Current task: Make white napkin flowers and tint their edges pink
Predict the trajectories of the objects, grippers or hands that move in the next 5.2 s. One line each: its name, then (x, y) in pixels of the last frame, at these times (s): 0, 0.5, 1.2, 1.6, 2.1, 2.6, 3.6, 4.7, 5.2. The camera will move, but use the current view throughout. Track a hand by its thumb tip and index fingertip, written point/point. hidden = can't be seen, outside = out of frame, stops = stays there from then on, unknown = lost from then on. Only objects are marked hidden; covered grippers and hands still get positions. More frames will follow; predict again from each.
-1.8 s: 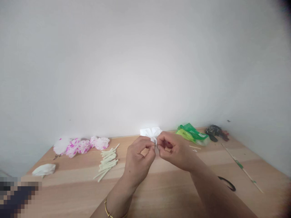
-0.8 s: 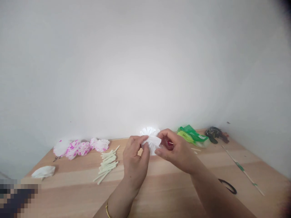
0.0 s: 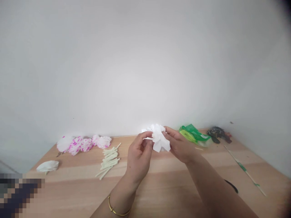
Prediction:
white napkin flower: (159, 138) (158, 144) (148, 157) (149, 152) (153, 149) (155, 145) (156, 144) (158, 145) (158, 147)
left hand: (151, 142)/(153, 134) (151, 146)/(155, 147) (151, 153)/(152, 147) (150, 152)/(150, 148) (153, 144)/(154, 150) (154, 144)/(154, 148) (149, 148)/(148, 153) (153, 149)/(154, 154) (152, 147)/(152, 155)
right hand: (162, 132)/(158, 136) (158, 140)/(157, 139) (159, 160)/(155, 151) (159, 151)/(158, 153) (162, 149)/(158, 149) (165, 150)/(163, 149) (167, 149)/(163, 146) (165, 147)/(167, 151) (169, 145)/(171, 149)

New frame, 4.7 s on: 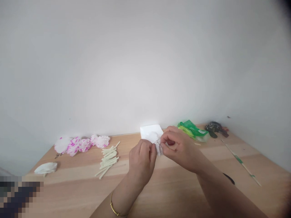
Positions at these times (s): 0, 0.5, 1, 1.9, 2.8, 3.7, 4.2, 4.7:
white napkin flower: (156, 142) (157, 144) (156, 144) (150, 146) (151, 143) (151, 142) (152, 142) (155, 147)
left hand: (152, 146)/(153, 152) (151, 145)/(150, 152) (147, 144)/(153, 144) (149, 139)/(155, 138) (151, 141)/(152, 138) (150, 140)/(150, 137) (151, 140)/(153, 135) (156, 145)/(155, 143)
right hand: (163, 144)/(165, 148) (167, 142)/(169, 146) (163, 143)/(163, 148) (158, 164)/(153, 129) (163, 146)/(161, 148) (166, 144)/(166, 145) (163, 146)/(162, 140) (164, 142)/(161, 143)

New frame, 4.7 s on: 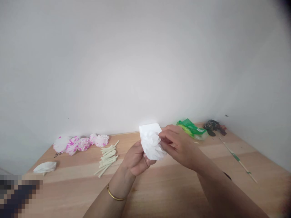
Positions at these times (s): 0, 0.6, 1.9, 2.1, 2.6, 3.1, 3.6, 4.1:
white napkin flower: (153, 145) (151, 141) (166, 146) (169, 148) (172, 150) (175, 151) (164, 135) (160, 138)
left hand: (154, 143)/(153, 142) (151, 137)/(152, 135) (161, 147)/(161, 137) (165, 150)/(164, 140) (167, 152)/(169, 147) (169, 155)/(169, 156) (161, 145)/(160, 144) (161, 147)/(164, 153)
right hand: (162, 140)/(160, 142) (161, 143)/(159, 147) (150, 145)/(148, 140) (150, 151)/(151, 148) (153, 150)/(160, 153) (160, 142)/(165, 155) (157, 135)/(157, 134) (165, 134)/(161, 130)

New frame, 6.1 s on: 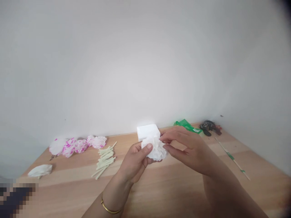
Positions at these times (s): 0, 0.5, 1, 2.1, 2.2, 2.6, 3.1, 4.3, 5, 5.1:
white napkin flower: (154, 148) (152, 147) (153, 148) (150, 156) (150, 157) (150, 155) (151, 159) (150, 158) (152, 162) (151, 161)
left hand: (153, 144)/(159, 143) (148, 139)/(155, 138) (150, 139)/(155, 141) (143, 148)/(153, 152) (144, 149)/(154, 153) (140, 147)/(150, 149) (145, 150)/(153, 152) (144, 151)/(151, 152) (148, 153)/(154, 157) (148, 153)/(154, 156)
right hand: (167, 145)/(163, 143) (169, 143)/(167, 146) (165, 144)/(164, 147) (157, 157)/(152, 156) (156, 159)/(152, 159) (160, 153)/(158, 151) (159, 159)/(159, 162) (164, 149)/(164, 149) (162, 154)/(160, 155) (163, 156)/(161, 156)

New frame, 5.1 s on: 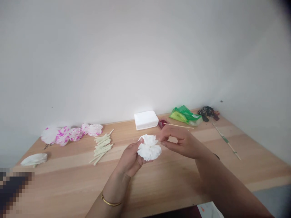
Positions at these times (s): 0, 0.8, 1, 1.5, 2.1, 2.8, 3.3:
white napkin flower: (149, 148) (150, 149) (150, 149) (149, 149) (150, 150) (147, 143) (147, 142)
left hand: (146, 139)/(152, 143) (146, 140)/(153, 143) (148, 141)/(153, 147) (146, 141)/(149, 147) (147, 140)/(152, 146) (141, 136)/(148, 137) (147, 141)/(151, 140)
right hand: (162, 142)/(159, 143) (162, 146)/(159, 148) (161, 146)/(160, 149) (160, 140)/(160, 141) (160, 144)/(157, 147) (161, 141)/(160, 141) (157, 144)/(152, 139)

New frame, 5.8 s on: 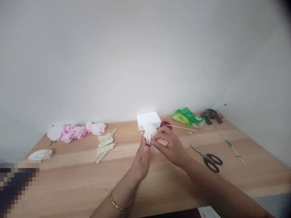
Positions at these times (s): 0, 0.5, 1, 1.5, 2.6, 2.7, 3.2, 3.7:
white napkin flower: (150, 133) (150, 133) (150, 136) (145, 139) (147, 145) (147, 145) (152, 152) (149, 163)
right hand: (154, 141)/(153, 143) (154, 141)/(154, 143) (159, 136)/(158, 137) (158, 142)/(157, 142) (158, 143)/(155, 142) (158, 144)/(154, 142) (152, 150)/(152, 153) (153, 161)/(152, 164)

